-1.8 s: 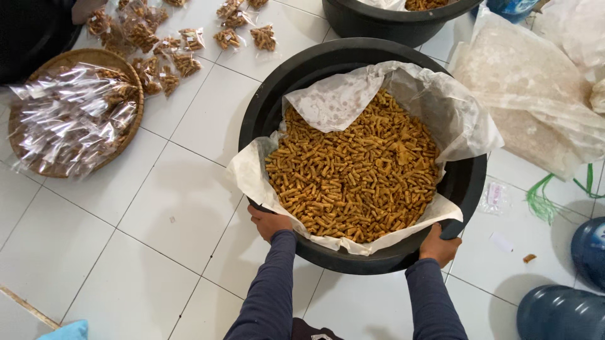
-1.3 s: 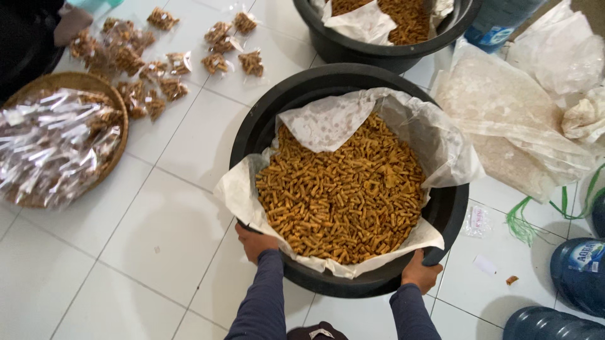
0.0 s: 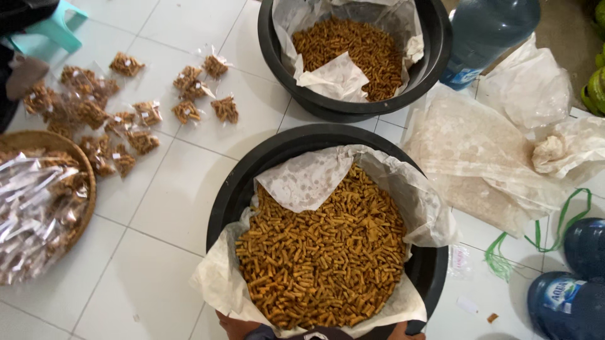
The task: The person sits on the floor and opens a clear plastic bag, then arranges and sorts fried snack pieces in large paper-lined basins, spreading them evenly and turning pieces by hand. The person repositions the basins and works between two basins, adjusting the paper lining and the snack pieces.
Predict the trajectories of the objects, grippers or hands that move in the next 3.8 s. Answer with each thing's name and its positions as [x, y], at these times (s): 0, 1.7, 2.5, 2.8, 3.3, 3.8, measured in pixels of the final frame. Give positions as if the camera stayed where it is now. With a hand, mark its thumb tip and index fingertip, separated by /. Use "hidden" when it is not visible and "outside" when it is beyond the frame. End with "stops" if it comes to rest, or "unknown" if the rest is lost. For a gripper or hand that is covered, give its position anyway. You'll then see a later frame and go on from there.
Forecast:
black basin of golden snack sticks: [327, 241] [343, 227] [335, 243] [341, 240] [352, 239] [366, 247]
white paper liner under golden snacks: [304, 179] [306, 178] [299, 196] [297, 192] [299, 195] [332, 192]
left hand: [247, 305]/[213, 306] [251, 287]/[221, 287] [220, 285]/[220, 281] [226, 259]/[225, 256] [251, 277]/[249, 275] [262, 251]/[257, 241]
right hand: [410, 297]/[426, 317] [404, 287]/[431, 314] [406, 286]/[435, 298] [421, 272]/[442, 279] [440, 247]/[458, 251] [441, 294]/[455, 301]

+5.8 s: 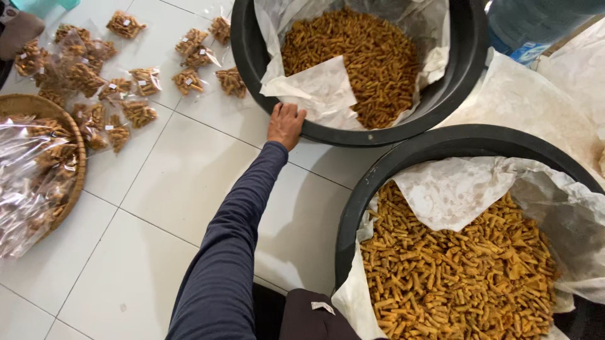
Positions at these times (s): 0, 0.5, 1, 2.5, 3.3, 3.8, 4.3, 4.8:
black basin of darker brown snack sticks: [357, 52] [283, 84] [220, 167] [183, 214] stops
white paper liner under darker snacks: [317, 92] [277, 149] [204, 239] outside [137, 304] [121, 308] [112, 314] [112, 314]
left hand: [296, 124]/[302, 114] [284, 192]/[282, 177] [211, 279]/[208, 267] outside [97, 235]/[92, 227] [55, 253]/[44, 241] [61, 248]/[36, 242] [233, 333]/[229, 319]

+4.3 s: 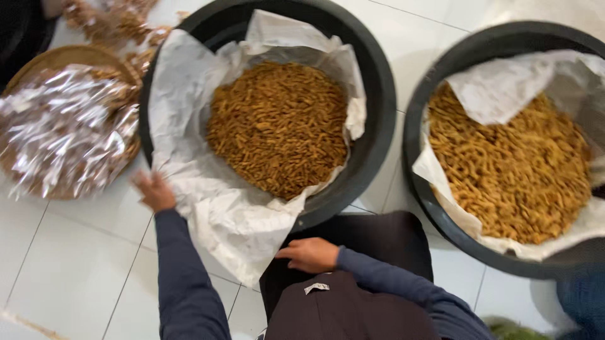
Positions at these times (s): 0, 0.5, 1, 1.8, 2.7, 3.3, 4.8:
black basin of golden snack sticks: [522, 151] [522, 151] [522, 151] [522, 151] [522, 151] [521, 159] [506, 173]
white paper liner under golden snacks: [499, 90] [499, 90] [489, 93] [488, 92] [531, 61] [517, 69] [482, 79]
left hand: [154, 165]/[133, 160] [324, 214]/[321, 201] [420, 206]/[451, 189] [428, 177]/[436, 170] [386, 195]/[397, 188] [369, 182]/[378, 175] [421, 171]/[405, 150]
right hand: [292, 268]/[277, 256] [471, 217]/[486, 206] [465, 216]/[467, 202] [500, 103]/[504, 104] [505, 225]/[521, 215] [461, 257]/[463, 250] [480, 185]/[506, 189]

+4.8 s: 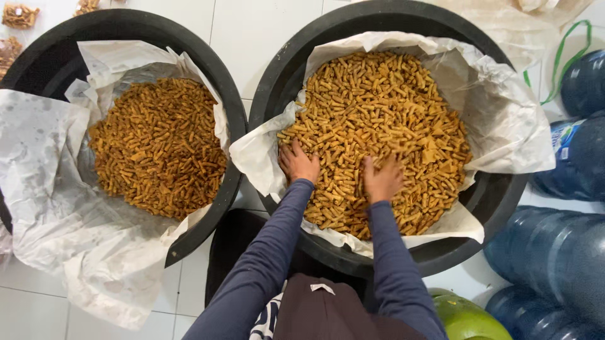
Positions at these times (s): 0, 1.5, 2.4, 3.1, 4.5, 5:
handful of fried snack sticks: hidden [337, 162] [332, 142] [163, 175] hidden hidden
left hand: [316, 153]/[292, 135] [328, 149]/[317, 141] [331, 145]/[325, 130] [154, 162]/[151, 155] [327, 165]/[309, 158] [337, 164]/[332, 160]
right hand: [369, 155]/[399, 152] [344, 155]/[360, 145] [343, 139]/[334, 126] [237, 158]/[229, 144] [335, 171]/[365, 161] [335, 172]/[342, 165]

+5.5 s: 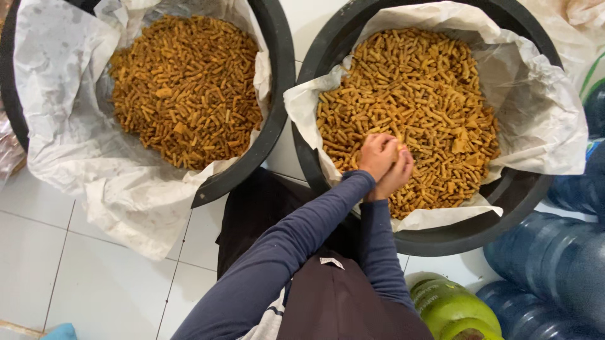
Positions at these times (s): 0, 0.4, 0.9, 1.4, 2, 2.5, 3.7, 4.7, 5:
handful of fried snack sticks: [391, 149] [374, 105] [197, 122] hidden hidden hidden hidden hidden hidden
left hand: [396, 140]/[395, 139] [375, 97]/[373, 95] [176, 95]/[176, 92] [352, 117]/[354, 109] [340, 103]/[308, 101] [340, 106]/[312, 101] [347, 111]/[323, 108] [352, 113]/[330, 107] [356, 112]/[336, 107]
right hand: [407, 146]/[403, 139] [391, 108]/[390, 97] [208, 104]/[209, 84] [444, 132]/[442, 127] [422, 121]/[442, 125] [402, 117]/[426, 111] [396, 132]/[412, 122] [390, 131]/[404, 126] [388, 131]/[397, 127]

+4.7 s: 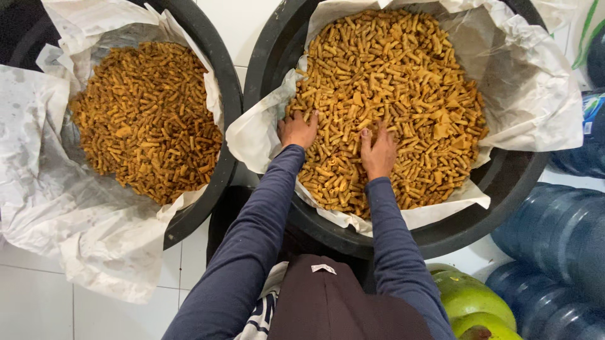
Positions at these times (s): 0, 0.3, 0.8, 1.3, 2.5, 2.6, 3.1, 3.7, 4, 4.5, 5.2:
large handful of fried snack sticks: [338, 137] [336, 138] [337, 134] [339, 133] [364, 139] [361, 133] [325, 140] [151, 143] [145, 165] hidden hidden
left hand: [320, 110]/[298, 107] [323, 109]/[303, 105] [324, 107]/[305, 104] [321, 103]/[310, 103] [362, 117]/[358, 107] [357, 107]/[353, 97] [323, 112]/[321, 107] [144, 111]/[149, 102] [121, 144]/[128, 137] [224, 119]/[222, 106] [301, 105]/[288, 109]
right hand: [360, 124]/[378, 114] [357, 125]/[370, 116] [364, 118]/[372, 110] [367, 118]/[365, 110] [393, 128]/[391, 113] [393, 121]/[391, 104] [354, 123]/[348, 113] [179, 109]/[178, 91] [143, 131]/[148, 120] [351, 121]/[341, 108] [383, 77]/[399, 70]

